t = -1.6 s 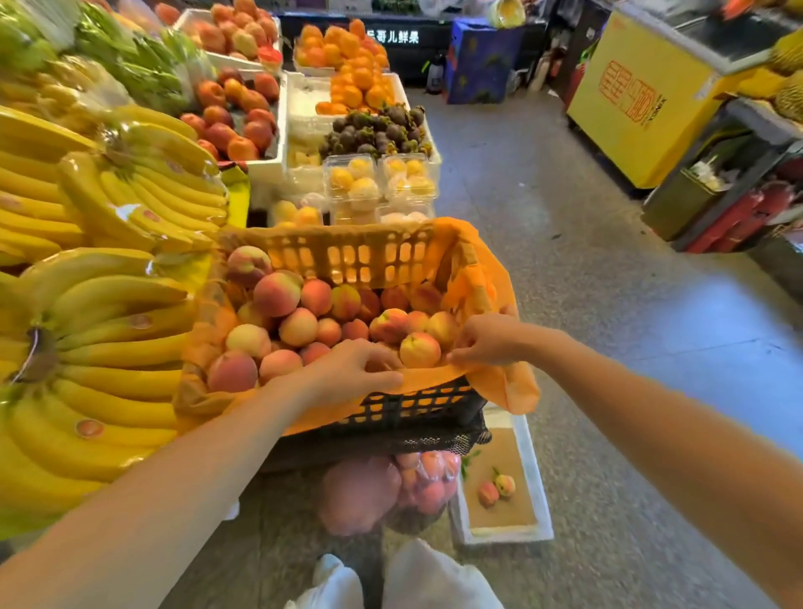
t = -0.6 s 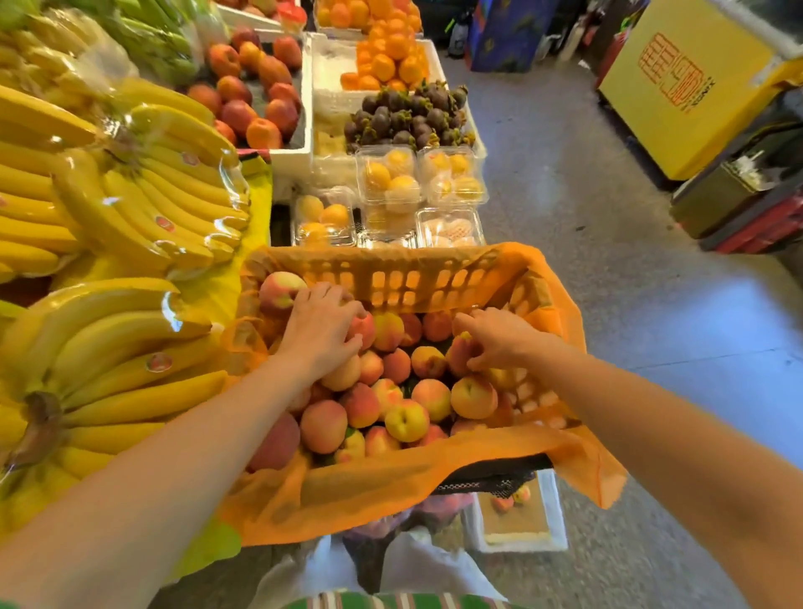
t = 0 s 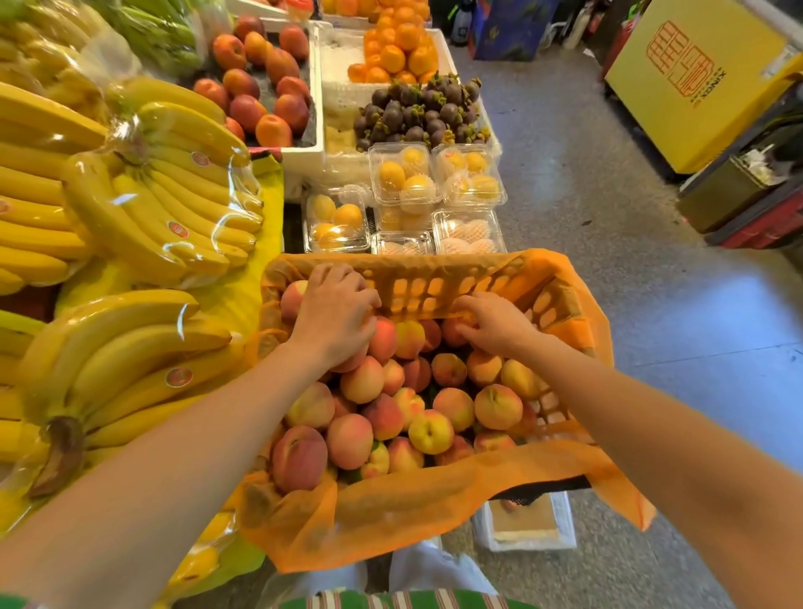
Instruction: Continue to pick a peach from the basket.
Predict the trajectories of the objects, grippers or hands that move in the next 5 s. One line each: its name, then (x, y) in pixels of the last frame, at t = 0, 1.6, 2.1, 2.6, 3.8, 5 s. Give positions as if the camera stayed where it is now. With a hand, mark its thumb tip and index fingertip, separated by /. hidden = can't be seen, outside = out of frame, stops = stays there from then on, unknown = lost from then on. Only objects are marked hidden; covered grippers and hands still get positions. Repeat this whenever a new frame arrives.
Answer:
pink and cream peach: (299, 301) (409, 322) (434, 373) (446, 370) (528, 335) (521, 336)
pink-red peach: (457, 330) (470, 328) (535, 402) (535, 424) (532, 433) (532, 433)
left hand: (375, 317)/(374, 306) (402, 300)/(406, 308) (448, 361)/(445, 358) (457, 355)/(453, 353) (531, 354)/(523, 314) (338, 334)/(339, 304)
right hand: (456, 321)/(453, 303) (480, 301)/(447, 341) (547, 429)/(519, 381) (546, 413)/(519, 395) (566, 357)/(575, 302) (374, 353)/(371, 313)

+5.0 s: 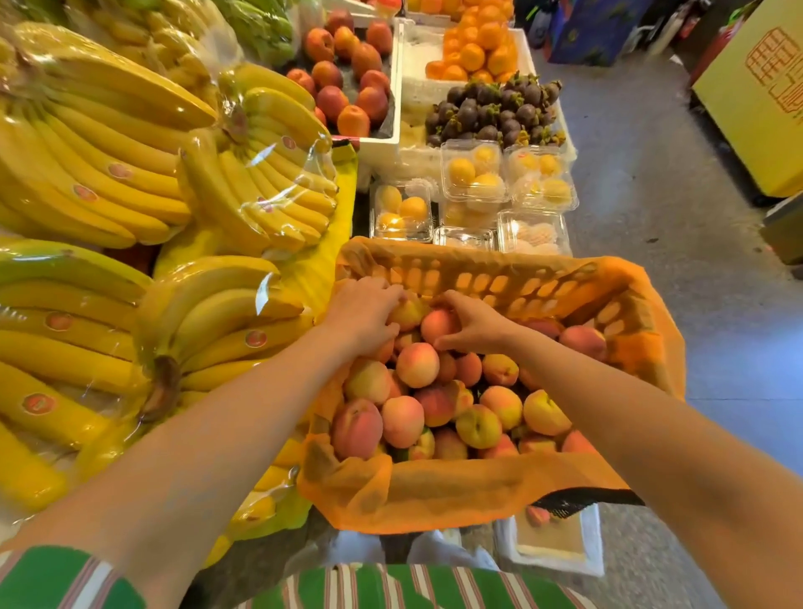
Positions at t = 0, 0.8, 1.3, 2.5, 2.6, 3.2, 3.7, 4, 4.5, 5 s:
rosy peach: hidden (428, 285) (467, 308) hidden hidden hidden hidden hidden hidden hidden
orange-yellow blushed peach: (418, 364) (418, 364) (418, 364) (420, 365) (416, 363) (452, 328) (410, 310) (451, 315) (478, 344) (543, 336)
left hand: (401, 318)/(405, 290) (423, 260)/(439, 283) (484, 325)/(471, 282) (371, 306)/(374, 282) (366, 312)/(370, 289) (470, 349)/(464, 303) (433, 334)/(412, 286) (451, 315)/(446, 293) (414, 328)/(418, 291) (496, 341)/(505, 334)
right hand: (432, 341)/(432, 302) (455, 327)/(450, 330) (471, 290)/(450, 305) (427, 365)/(420, 329) (413, 384)/(403, 342) (460, 296)/(441, 329) (424, 302)/(411, 308) (456, 309)/(441, 311) (487, 339)/(475, 337) (561, 323)/(524, 322)

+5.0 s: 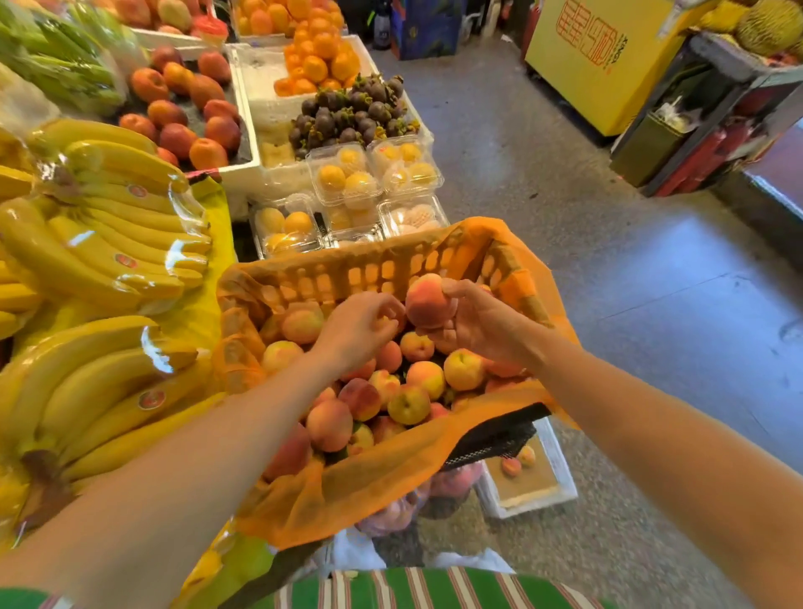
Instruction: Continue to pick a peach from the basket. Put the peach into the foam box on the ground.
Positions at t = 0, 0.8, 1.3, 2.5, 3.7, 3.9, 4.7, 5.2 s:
orange-yellow blushed peach: (429, 303) (699, 440) (574, 473) (528, 476) stops
pale green and pink peach: hidden hidden hidden hidden (305, 322) (305, 322) (335, 318) (340, 292)
left hand: (395, 321)/(402, 312) (662, 457)/(654, 443) (542, 480)/(538, 470) (568, 488)/(566, 484) (291, 350)/(269, 305) (281, 344)/(253, 301) (366, 332)/(340, 282) (335, 279)/(343, 278)
right hand: (438, 287)/(412, 296) (698, 436)/(690, 431) (572, 473)/(574, 469) (592, 484)/(585, 482) (343, 336)/(340, 304) (316, 341)/(303, 300) (327, 291)/(339, 323) (380, 306)/(379, 294)

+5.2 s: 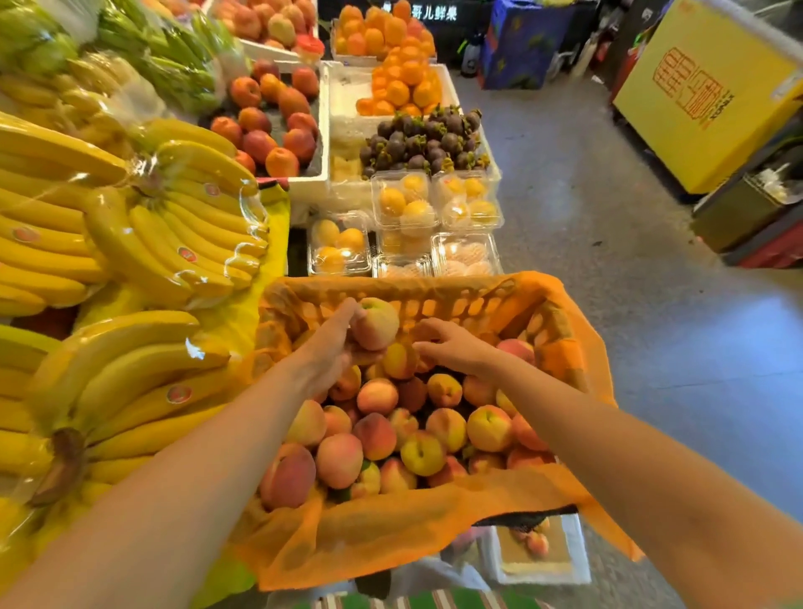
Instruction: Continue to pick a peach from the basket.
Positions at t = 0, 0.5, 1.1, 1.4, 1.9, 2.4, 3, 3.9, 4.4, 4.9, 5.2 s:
pale green and pink peach: (374, 323) (367, 337) (400, 340) (408, 345) (414, 349) (392, 362) (443, 355) (444, 348) (440, 356) stops
yellow peach: (400, 359) (403, 358) (459, 353) (473, 355) (493, 355) (471, 390) stops
left hand: (371, 312)/(378, 312) (377, 320)/(377, 313) (412, 320)/(415, 326) (425, 341)/(424, 332) (438, 345)/(441, 341) (412, 355)/(400, 353) (447, 342)/(445, 350) (460, 334)/(427, 333) (445, 366)/(421, 332) (365, 333)/(371, 329) (298, 380)/(301, 359)
right hand: (411, 344)/(413, 330) (394, 372)/(412, 335) (459, 331)/(439, 342) (480, 367)/(460, 328) (477, 357)/(471, 333) (466, 398)/(454, 367) (438, 363)/(440, 331) (535, 347)/(544, 315) (531, 349)/(540, 315) (436, 345)/(432, 322) (376, 437)/(354, 404)

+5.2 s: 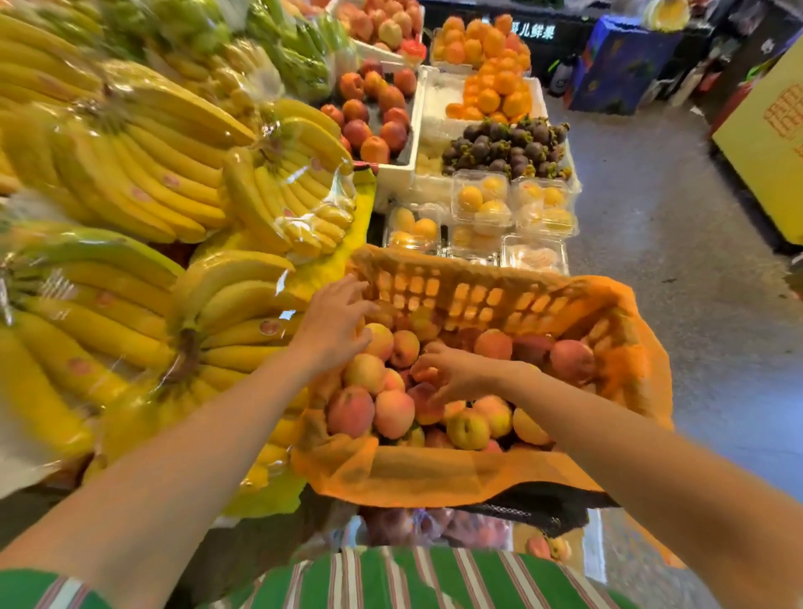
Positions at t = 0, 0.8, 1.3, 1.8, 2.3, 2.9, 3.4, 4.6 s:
small orange peach: hidden (437, 355) (427, 373) hidden hidden hidden hidden hidden
red and cream peach: hidden (399, 347) (402, 315) (385, 318) (438, 324) (489, 345) (490, 354) hidden
peach with soft pink skin: (393, 413) (393, 413) (393, 413) (407, 398) (499, 354) (566, 396) hidden hidden
left hand: (369, 334)/(371, 319) (420, 365)/(424, 323) (421, 340)/(400, 290) (402, 345)/(397, 293) (438, 355)/(443, 302) (506, 365)/(506, 326) (503, 373)/(512, 338) (441, 382)/(439, 362)
right hand: (427, 402)/(410, 370) (442, 333)/(432, 354) (417, 360)/(414, 368) (404, 403)/(402, 380) (508, 335)/(475, 336) (555, 398)/(546, 372) (545, 441)/(522, 433) (502, 413)/(484, 371)

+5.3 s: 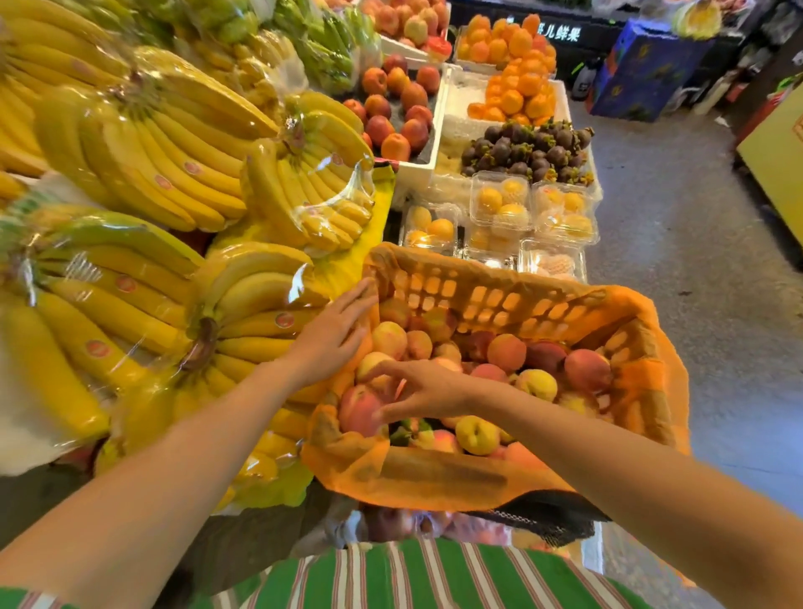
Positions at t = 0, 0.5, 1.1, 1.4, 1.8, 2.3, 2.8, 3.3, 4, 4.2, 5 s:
large dark red peach: (363, 411) (400, 378) (430, 328) (375, 312) (367, 312) (434, 324) (495, 346) (500, 363) (517, 380) (532, 382) (480, 381)
pale yellow blushed peach: (375, 369) (375, 369) (375, 369) (375, 369) (381, 370) (484, 355) (554, 373) (579, 415) (576, 461) stops
left hand: (363, 327)/(375, 299) (377, 325)/(381, 318) (448, 344)/(449, 308) (384, 307)/(386, 288) (375, 298)/(379, 289) (444, 323)/(459, 303) (503, 355)/(523, 327) (521, 377)/(520, 355) (524, 390)/(526, 367) (539, 390)/(538, 378) (385, 321)/(386, 279)
right hand: (374, 412)/(364, 378) (394, 386)/(391, 353) (465, 308)/(449, 341) (386, 381)/(389, 351) (378, 376)/(386, 356) (494, 321)/(459, 341) (560, 363)/(529, 350) (568, 430)/(559, 393) (545, 402)/(539, 371) (532, 389)/(527, 360) (464, 381)/(460, 354)

